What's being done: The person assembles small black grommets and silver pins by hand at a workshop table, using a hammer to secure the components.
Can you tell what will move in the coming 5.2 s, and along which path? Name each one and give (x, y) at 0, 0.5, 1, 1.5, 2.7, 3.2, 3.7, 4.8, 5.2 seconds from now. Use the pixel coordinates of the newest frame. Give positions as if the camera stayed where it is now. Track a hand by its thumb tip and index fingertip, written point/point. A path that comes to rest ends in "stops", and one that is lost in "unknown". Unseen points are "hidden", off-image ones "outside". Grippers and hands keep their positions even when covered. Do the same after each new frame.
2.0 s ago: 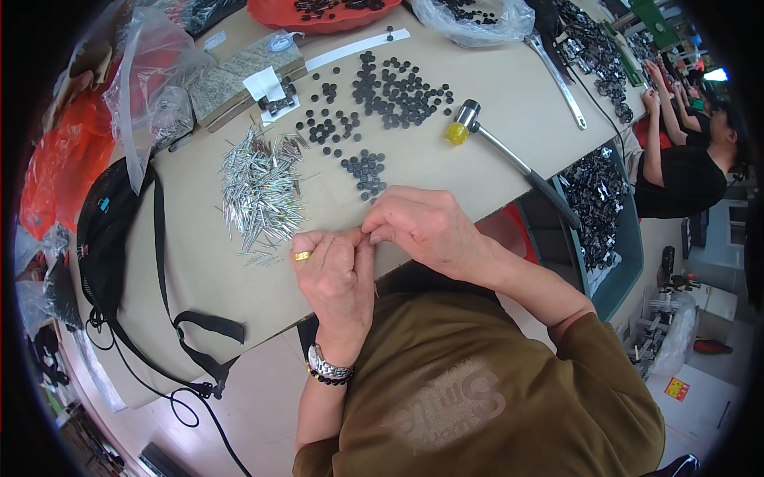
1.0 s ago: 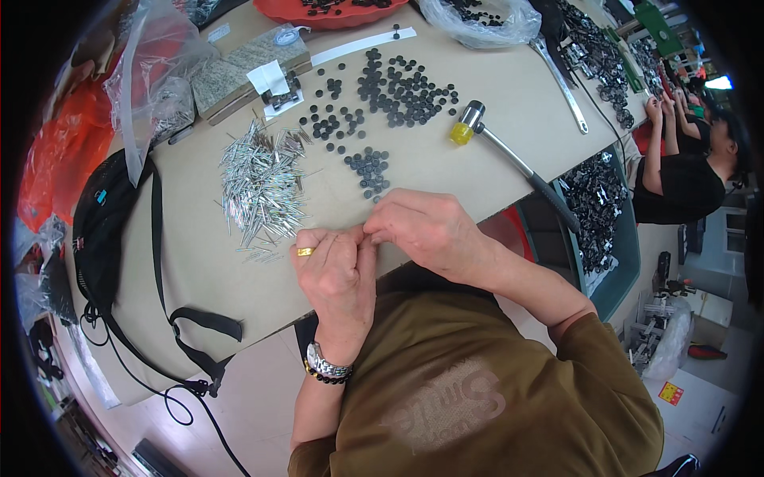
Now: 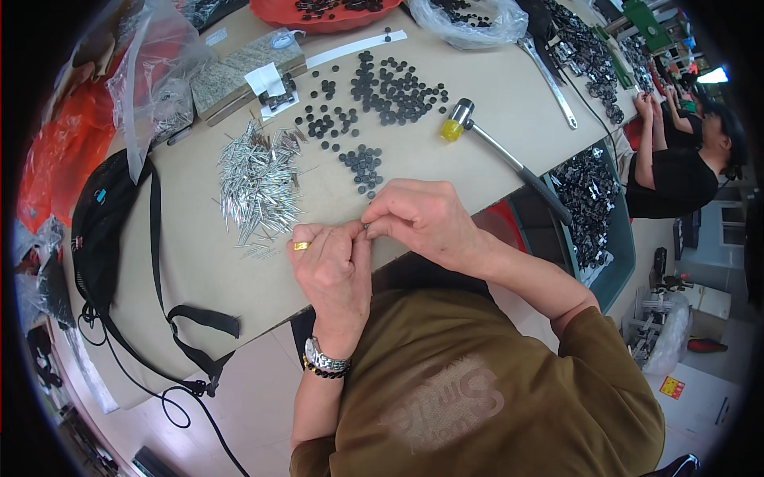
hammer with yellow tip: (504, 153) (504, 153) (501, 150) (463, 219) (506, 144) (508, 151) stops
left hand: (364, 232)/(361, 229) (363, 234)/(358, 233) (355, 233)/(355, 231) (357, 234)/(356, 230) outside (261, 235)/(250, 223) (282, 243)/(277, 236) (347, 227)/(342, 213) (343, 241)/(342, 233)
right hand: (372, 229)/(372, 218) (377, 231)/(373, 226) (491, 148)/(495, 130) (444, 222)/(416, 203) (491, 145)/(478, 127) (396, 43)/(383, 37) (391, 23)/(389, 21) (377, 203)/(374, 196) (382, 209)/(368, 202)

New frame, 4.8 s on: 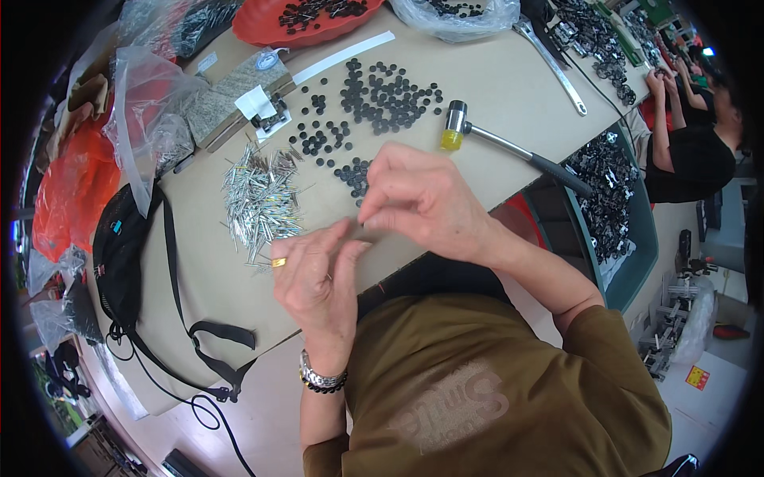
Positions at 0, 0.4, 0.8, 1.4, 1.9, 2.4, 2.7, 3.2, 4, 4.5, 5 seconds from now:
hammer with yellow tip: (510, 147) (510, 147) (510, 147) (510, 147) (510, 147) (510, 147) (510, 147) (510, 147) (509, 152) (469, 223) (498, 172)
pin with black grommets: hidden (349, 251) (350, 241) (382, 218) (380, 226) (370, 237) hidden hidden (374, 229) (374, 232) (373, 235)
left hand: (350, 241)/(341, 228) (346, 254)/(345, 247) (345, 244)/(343, 234) (373, 223)/(371, 220) (371, 234)/(371, 231) (372, 239)/(367, 238) stops
right hand: (374, 216)/(370, 210) (380, 221)/(365, 216) (392, 213)/(384, 209) (389, 212)/(384, 210) (386, 220)/(382, 214) (382, 234)/(381, 227) (380, 239)/(384, 234) (392, 246)/(386, 241) (496, 155)/(495, 142) (455, 228)/(430, 210) (485, 178)/(479, 155)

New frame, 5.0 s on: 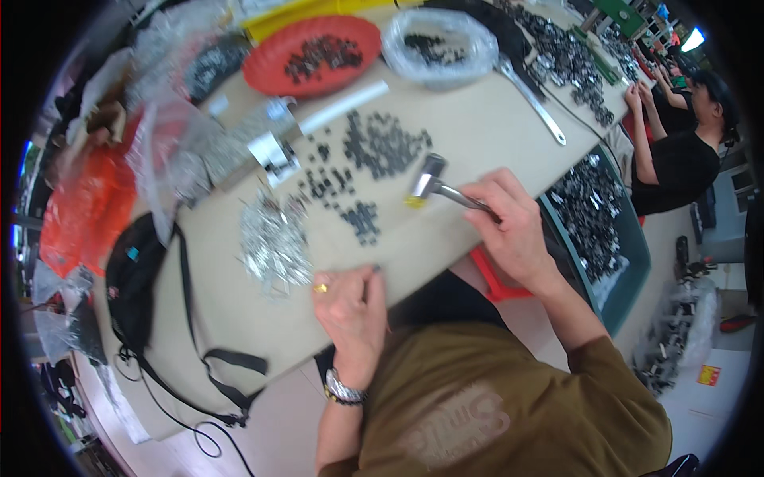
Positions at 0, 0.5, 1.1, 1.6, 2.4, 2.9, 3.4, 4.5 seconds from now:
hammer with yellow tip: (483, 207) (502, 155) (508, 165) stops
pin with black grommets: hidden hidden hidden (375, 176) hidden hidden hidden (320, 282)
left hand: (372, 273)/(370, 270) (292, 50)/(271, 52) (317, 303)/(311, 304) (354, 281)/(352, 266) (362, 288)/(358, 260) (359, 295)/(356, 277) (361, 295)/(359, 278) (340, 323)/(339, 318)
right hand: (473, 213)/(467, 194) (493, 153)/(493, 137) (319, 226)/(315, 215) (382, 182)/(375, 171) (389, 215)/(389, 211) (392, 215)/(386, 210) (392, 219)/(391, 215) (342, 264)/(334, 257)

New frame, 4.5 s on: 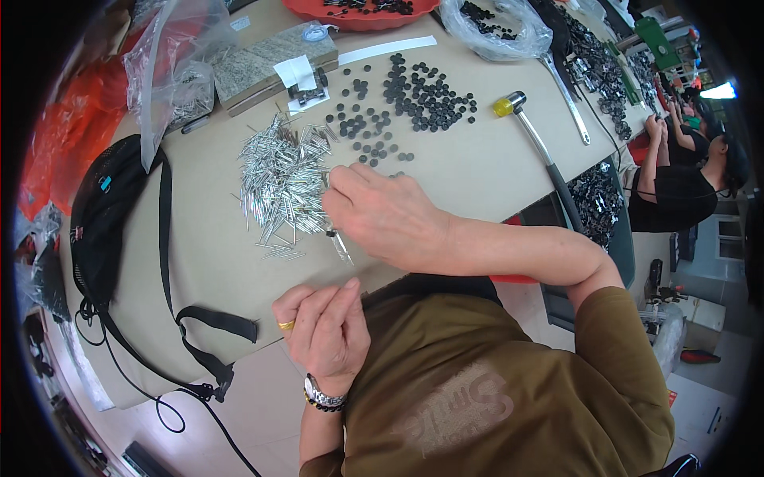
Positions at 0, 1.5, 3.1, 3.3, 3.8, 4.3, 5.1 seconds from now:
pin with black grommets: (333, 237) hidden (368, 234) (378, 228) stops
left hand: (347, 289)/(352, 283) (323, 276)/(323, 266) (363, 251)/(357, 237) (352, 272)/(343, 263) (371, 251)/(368, 229) (340, 269)/(332, 256) (357, 250)/(348, 251)
right hand: (356, 219)/(349, 210) (364, 217)/(357, 204) (398, 186)/(394, 178) (392, 189)/(394, 180) (395, 194)/(396, 182) (399, 191)/(397, 186) (391, 246)/(382, 235)

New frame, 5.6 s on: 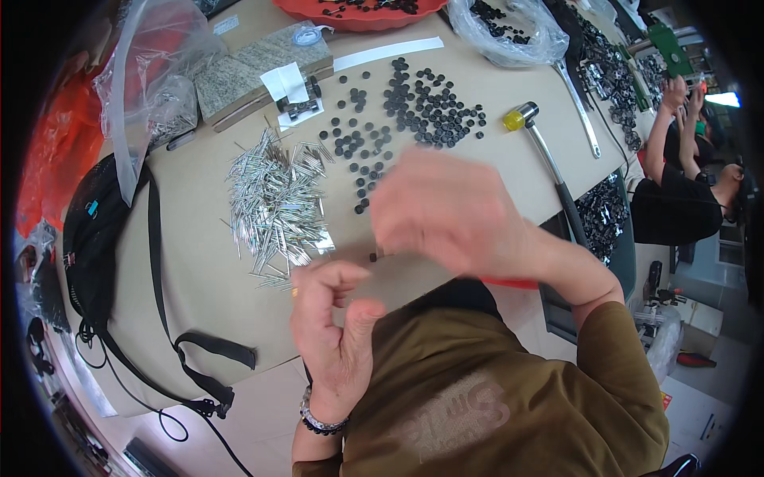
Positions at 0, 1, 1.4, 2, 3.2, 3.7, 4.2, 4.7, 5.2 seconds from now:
pin with black grommet: hidden (360, 211) (356, 204) (349, 194) stops
silver pin: hidden hidden hidden hidden (322, 291) (330, 293) (345, 271) (404, 267) hidden
left hand: (373, 286)/(363, 288) (337, 293)/(326, 297) (334, 289)/(321, 289) (319, 257)/(320, 251) (299, 263)/(309, 259) (311, 278)/(318, 258) (318, 270)/(324, 252) (377, 278)/(389, 270) (364, 283)/(351, 270)
right hand: (383, 241)/(383, 230) (378, 209)/(384, 197) (379, 212)/(384, 199) (400, 194)/(375, 180) (383, 165)/(389, 159) (387, 179)/(383, 170) (389, 179)/(368, 157) (416, 270)/(411, 271) (416, 152)/(420, 150)

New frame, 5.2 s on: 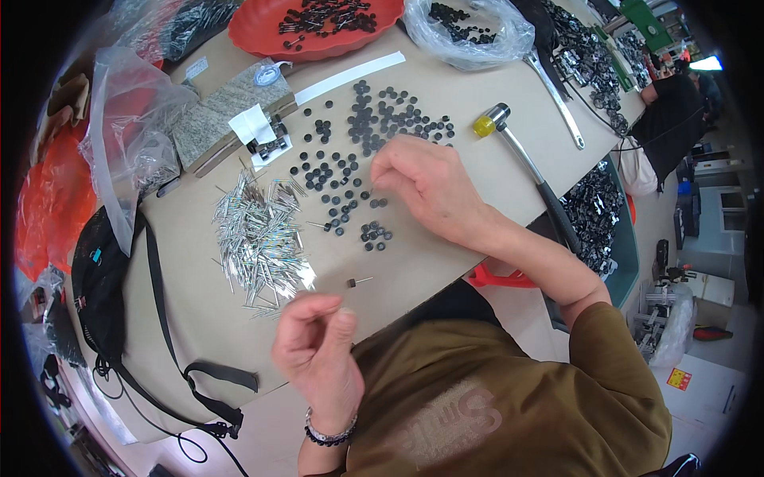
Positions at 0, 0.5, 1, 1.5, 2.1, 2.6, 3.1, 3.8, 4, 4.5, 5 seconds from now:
silver pin: hidden hidden (290, 316) (301, 308) (318, 293) hidden hidden (346, 190) (350, 197) (361, 215) (361, 215)
left hand: (343, 309)/(329, 299) (260, 337)/(255, 332) (281, 323)/(275, 317) (277, 315)/(273, 315) (296, 288)/(309, 284) (318, 296)/(322, 290) (304, 308)/(303, 304) (306, 311)/(301, 308) (305, 310)/(300, 308) (304, 308)/(299, 305) (367, 311)/(345, 306)
right hand: (381, 177)/(385, 174) (376, 188)/(378, 183) (383, 193)/(377, 188) (403, 194)/(392, 176) (334, 296)/(319, 281) (365, 229)/(366, 228) (353, 183)/(357, 175) (354, 188)/(358, 181) (356, 194)/(358, 184) (356, 199)/(357, 189) (385, 318)/(375, 309)

